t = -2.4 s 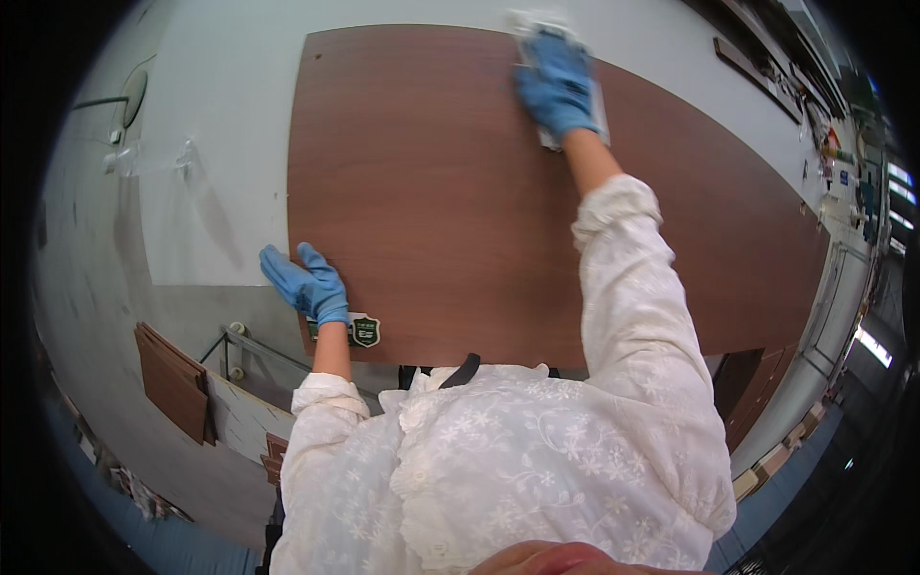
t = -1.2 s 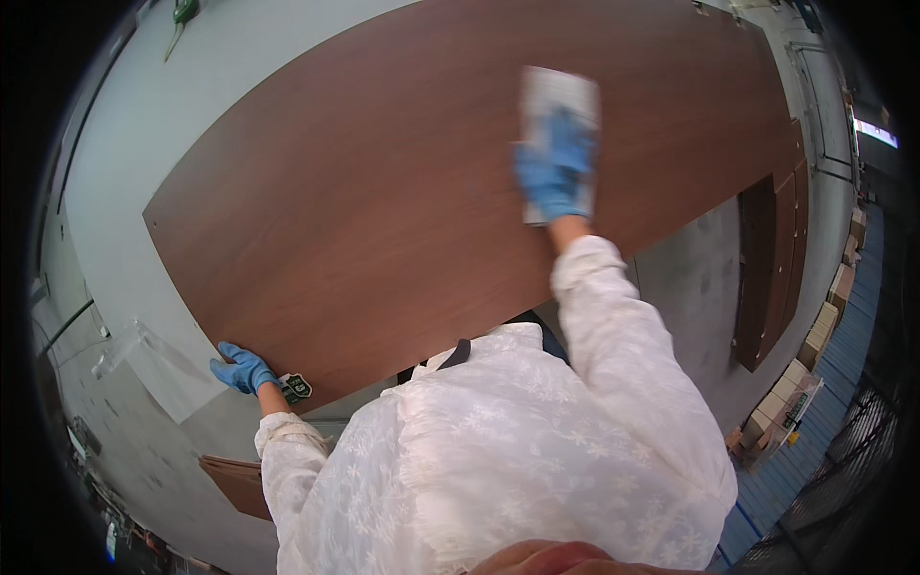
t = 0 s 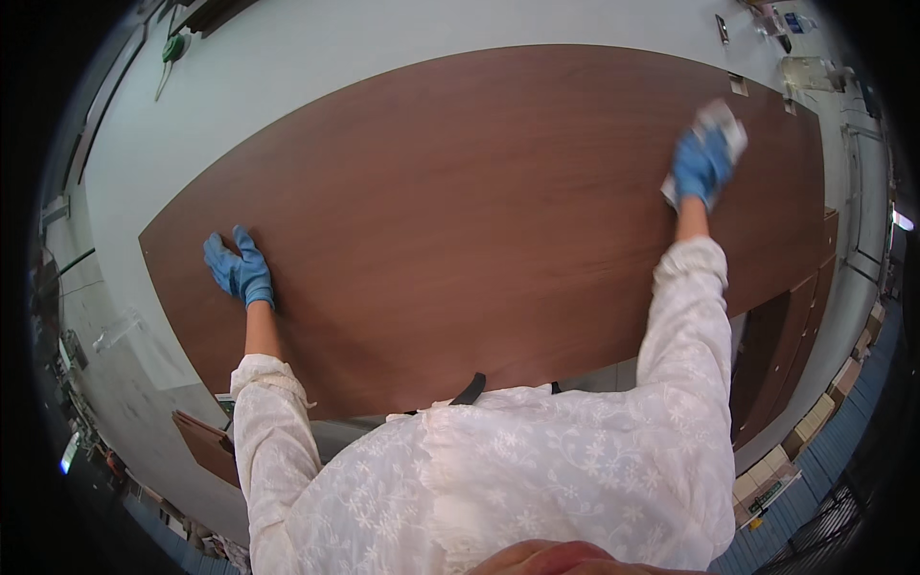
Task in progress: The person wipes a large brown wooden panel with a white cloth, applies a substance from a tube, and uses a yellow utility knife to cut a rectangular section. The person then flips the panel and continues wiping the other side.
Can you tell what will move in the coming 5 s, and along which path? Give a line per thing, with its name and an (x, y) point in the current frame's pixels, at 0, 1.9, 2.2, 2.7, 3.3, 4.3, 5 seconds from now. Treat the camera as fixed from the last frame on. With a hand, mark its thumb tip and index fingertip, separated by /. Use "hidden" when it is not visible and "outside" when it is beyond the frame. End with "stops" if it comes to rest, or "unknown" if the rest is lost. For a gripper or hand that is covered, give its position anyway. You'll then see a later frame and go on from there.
white cloth: (709, 147) (455, 326) (350, 364) (300, 409) (235, 381) (372, 362) (602, 230)
left hand: (239, 229)/(215, 234) (404, 288)/(355, 267) (313, 418)/(303, 424) (277, 415)/(278, 412) (209, 382)/(214, 365) (253, 340)/(244, 325) (504, 205)/(472, 164)
right hand: (690, 131)/(704, 134) (427, 375)/(412, 339) (368, 404)/(331, 390) (295, 411)/(269, 392) (217, 387)/(212, 357) (375, 365)/(361, 325) (634, 210)/(635, 176)

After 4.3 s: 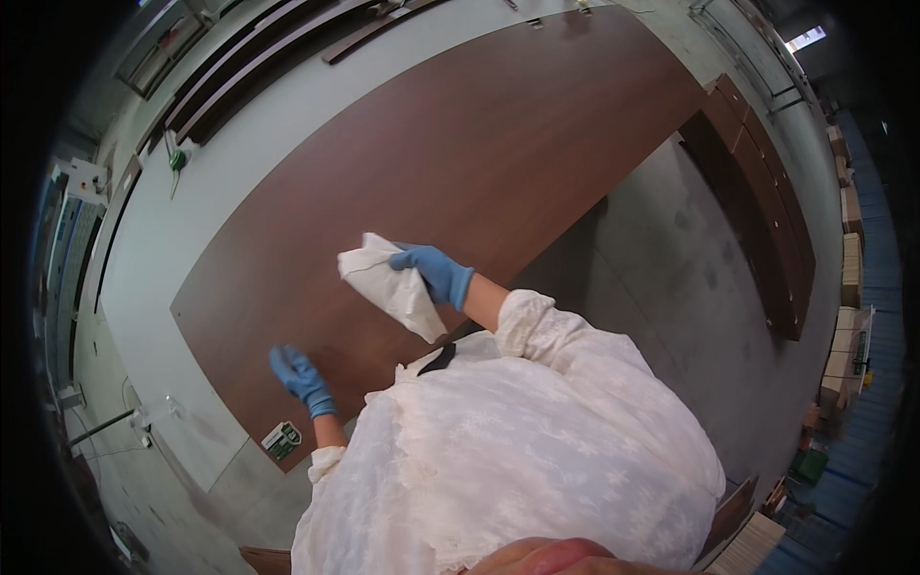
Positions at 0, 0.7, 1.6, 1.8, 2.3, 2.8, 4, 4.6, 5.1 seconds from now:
white cloth: (390, 285) (495, 129) (435, 27) stops
brown tube with white nozzle: (510, 4) (510, 4) (510, 4) (507, 6) (470, 14) (345, 246) (190, 396) stops
left hand: (288, 351)/(277, 348) (432, 144)/(404, 134) (449, 126)/(418, 112) (448, 125)/(418, 111) (451, 114)/(419, 106) (385, 268)/(382, 253) (222, 445)/(226, 441) (196, 438)/(200, 440) (196, 439)/(200, 441)
right hand: (388, 263)/(371, 253) (501, 101)/(494, 93) (507, 14)/(516, 16) (511, 17)/(517, 18) (473, 38)/(471, 36) (370, 235)/(356, 244) (213, 365)/(210, 358) (224, 374)/(218, 368) (223, 376)/(216, 371)

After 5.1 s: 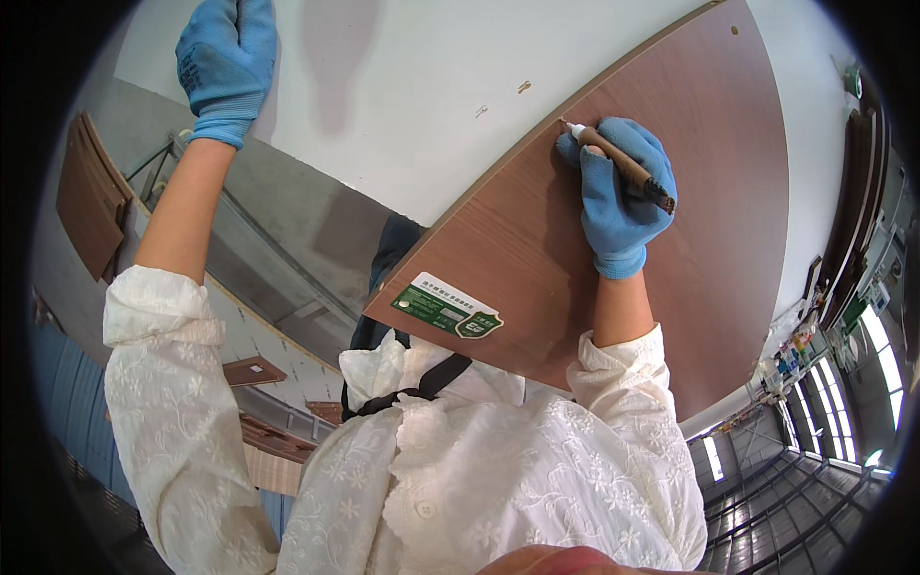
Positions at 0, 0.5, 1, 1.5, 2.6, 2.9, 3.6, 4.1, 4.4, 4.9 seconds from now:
brown tube with white nozzle: (622, 164) (624, 164) (624, 164) (625, 164) (626, 164) (625, 164) (672, 230) outside outside outside
left hand: outside outside outside outside outside outside outside (184, 560)/(236, 539) (207, 574)/(264, 564) outside/(310, 562)
right hand: (578, 146)/(599, 132) (579, 147)/(600, 131) (579, 147)/(601, 130) (584, 147)/(601, 130) (584, 148)/(602, 132) (582, 147)/(603, 132) (640, 197)/(660, 155) outside outside outside

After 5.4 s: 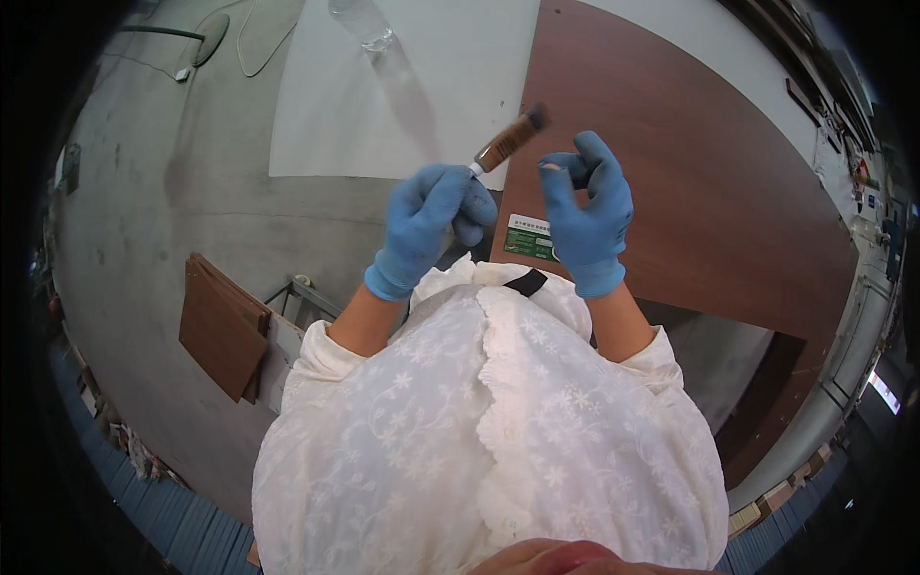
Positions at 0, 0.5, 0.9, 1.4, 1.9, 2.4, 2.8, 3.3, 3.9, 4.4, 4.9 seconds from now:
brown tube with white nozzle: (509, 141) (554, 135) (546, 109) (539, 103) (578, 30) (648, 138) (663, 225) (715, 330) (734, 333) (746, 350) (753, 390)
left hand: (457, 174)/(477, 195) (503, 140)/(518, 146) (446, 104)/(440, 108) (445, 107)/(439, 109) (444, 111)/(439, 111) (440, 111)/(438, 111) (477, 107)/(464, 89) (589, 351)/(606, 342) (646, 295)/(660, 276) (667, 299)/(684, 280) (698, 353)/(716, 346)
right hand: (538, 168)/(552, 137) (544, 143)/(547, 131) (547, 112)/(543, 110) (540, 110)/(539, 109) (576, 36)/(576, 24) (647, 141)/(649, 130) (665, 228)/(665, 218) (714, 330)/(715, 320) (734, 336)/(735, 322) (742, 352)/(742, 339) (748, 390)/(749, 382)

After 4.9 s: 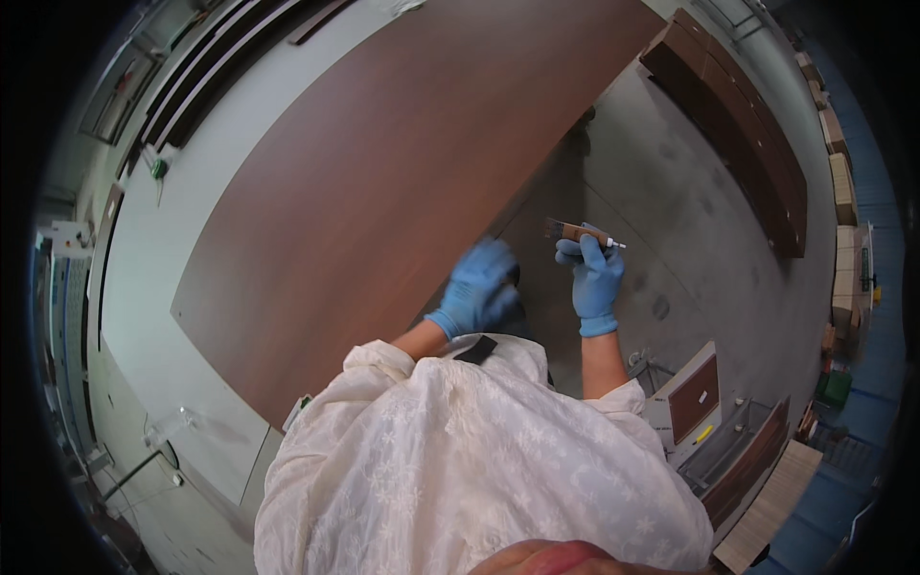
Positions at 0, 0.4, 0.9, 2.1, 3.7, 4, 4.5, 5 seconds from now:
large brown wooden panel: (417, 165) (417, 165) (417, 165) (417, 165) (443, 145) (462, 146) (463, 149) (430, 179)
brown tube with white nozzle: (584, 234) (658, 176) (608, 82) outside stops
left hand: (507, 291)/(510, 261) (557, 215)/(540, 185) (496, 110)/(469, 96) (504, 65)/(477, 52) (488, 251)/(478, 235) (493, 279)/(490, 283) (507, 283)/(509, 289) (507, 259)/(507, 244)
right hand: (588, 236)/(584, 224) (659, 174)/(656, 166) (605, 87)/(601, 79) outside (569, 87)/(554, 70) (549, 59)/(536, 46) outside outside

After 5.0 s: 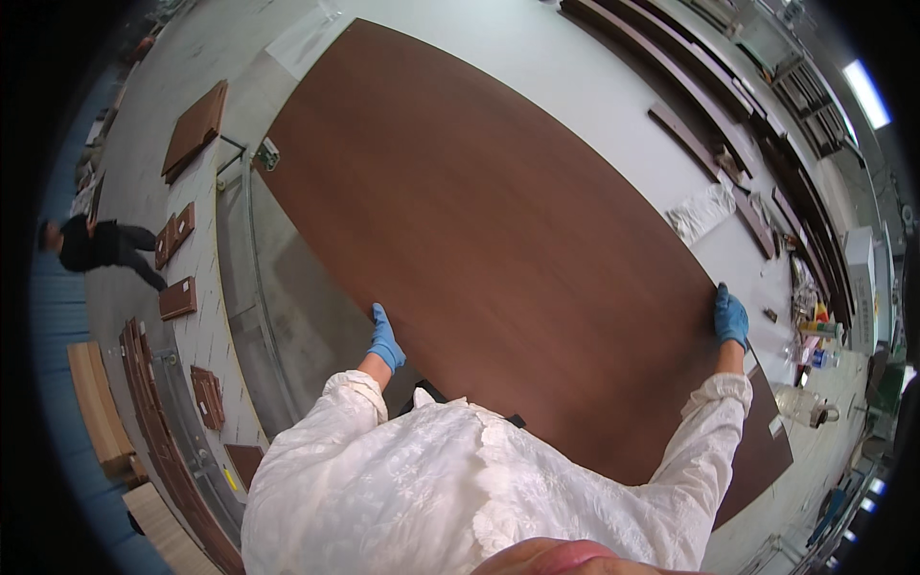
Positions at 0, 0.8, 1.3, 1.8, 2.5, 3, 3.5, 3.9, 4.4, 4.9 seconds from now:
large brown wooden panel: (503, 259) (665, 245) (713, 248) (707, 238) (674, 198) (477, 389) (480, 378) (515, 364) (533, 374) (554, 322)
left hand: (375, 301)/(404, 314) (435, 215)/(481, 207) (526, 186)/(560, 185) (563, 184)/(582, 190) (514, 118)/(523, 105) (193, 196)/(344, 159) (329, 342)/(353, 338) (348, 334)/(368, 331) (349, 319)/(369, 319) (374, 260)/(390, 263)

